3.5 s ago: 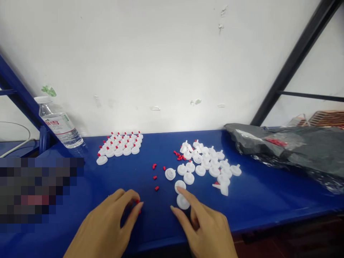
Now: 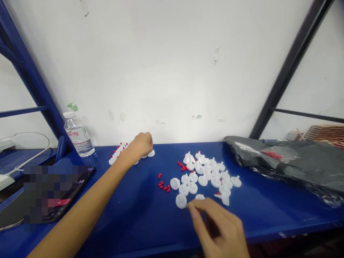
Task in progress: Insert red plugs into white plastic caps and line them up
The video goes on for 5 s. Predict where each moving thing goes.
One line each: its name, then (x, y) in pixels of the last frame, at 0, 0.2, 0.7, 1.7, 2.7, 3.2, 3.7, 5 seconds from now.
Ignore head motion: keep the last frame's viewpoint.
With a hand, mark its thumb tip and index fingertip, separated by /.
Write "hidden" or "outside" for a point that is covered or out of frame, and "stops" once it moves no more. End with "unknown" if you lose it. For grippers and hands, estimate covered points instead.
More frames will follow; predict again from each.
left hand: (148, 148)/(151, 148) (167, 134)/(168, 135) (167, 153)/(167, 154) (158, 154)/(159, 157) unknown
right hand: (194, 205)/(188, 208) (187, 152)/(186, 143) (175, 158)/(170, 149) (161, 163)/(160, 155) (171, 154)/(173, 154) (164, 174)/(168, 168) (167, 161)/(171, 163) (178, 154)/(180, 156)

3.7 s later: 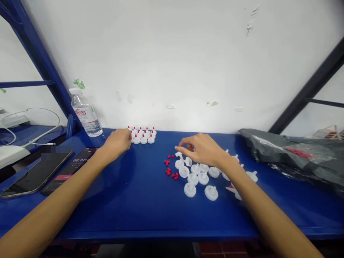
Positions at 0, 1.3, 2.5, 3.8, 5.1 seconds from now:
left hand: (128, 140)/(130, 139) (120, 141)/(121, 140) (154, 138)/(156, 136) (174, 144)/(172, 144) (174, 153)/(176, 152)
right hand: (177, 148)/(180, 151) (189, 142)/(190, 145) (184, 151)/(188, 152) (168, 154)/(168, 151) (198, 154)/(195, 146)

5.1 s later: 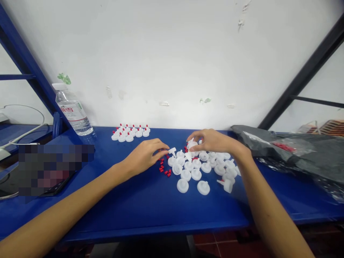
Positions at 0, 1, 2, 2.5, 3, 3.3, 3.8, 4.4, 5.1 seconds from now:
left hand: (167, 150)/(170, 149) (133, 133)/(127, 131) (165, 131)/(166, 137) (172, 135)/(173, 139) (161, 132)/(161, 135) (167, 145)/(167, 148) (136, 120)/(132, 116) (126, 128)/(123, 132) (177, 120)/(181, 131)
right hand: (191, 150)/(188, 142) (189, 133)/(189, 137) (167, 133)/(162, 132) (168, 133)/(167, 134) (186, 125)/(185, 130) (192, 141)/(196, 144) (197, 126)/(199, 135) (194, 129)/(195, 136) (182, 121)/(179, 120)

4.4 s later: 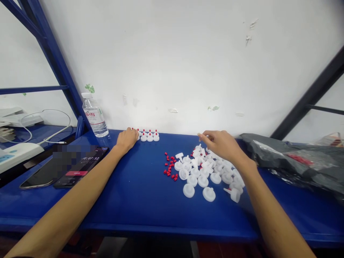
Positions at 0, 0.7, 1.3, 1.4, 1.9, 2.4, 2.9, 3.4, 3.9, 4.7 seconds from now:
left hand: (137, 132)/(134, 135) (185, 127)/(189, 137) (187, 128)/(186, 133) (184, 128)/(182, 132) (194, 140)/(193, 152) (189, 130)/(194, 146) (158, 133)/(152, 130) (157, 134)/(155, 137) (189, 126)/(192, 134) (194, 128)/(199, 136)
right hand: (201, 136)/(202, 143) (189, 128)/(187, 127) (201, 125)/(194, 130) (204, 122)/(196, 129) (195, 146)/(199, 147) (203, 131)/(203, 141) (203, 130)/(203, 142) (201, 132)/(200, 143) (196, 126)/(194, 123) (197, 128)/(199, 129)

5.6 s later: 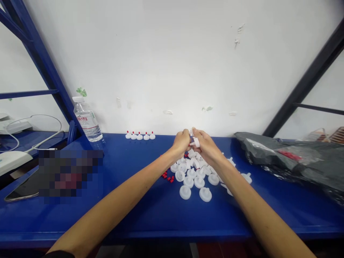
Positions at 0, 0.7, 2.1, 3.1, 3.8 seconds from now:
left hand: (190, 131)/(190, 136) (193, 144)/(189, 151) (164, 129)/(165, 136) (194, 132)/(196, 142) (199, 151)/(192, 152)
right hand: (191, 127)/(192, 133) (205, 126)/(206, 129) (202, 128)/(199, 136) (193, 132)/(193, 137) (198, 145)/(201, 149)

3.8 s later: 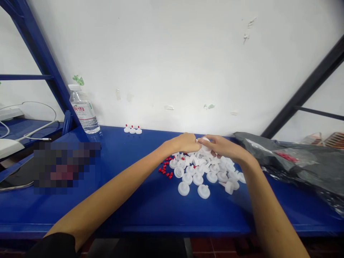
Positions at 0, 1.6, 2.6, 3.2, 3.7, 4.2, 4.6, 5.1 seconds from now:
left hand: (199, 148)/(192, 150) (192, 117)/(196, 123) (192, 124)/(196, 129) (188, 132)/(185, 137) (206, 142)/(205, 147) (200, 143)/(196, 146) (192, 136)/(192, 141) (153, 136)/(151, 143)
right hand: (198, 143)/(201, 147) (196, 125)/(195, 123) (199, 124)/(198, 124) (206, 123)/(207, 125) (206, 124)/(204, 133) (215, 125)/(215, 136) (208, 141)/(208, 146) (233, 130)/(241, 140)

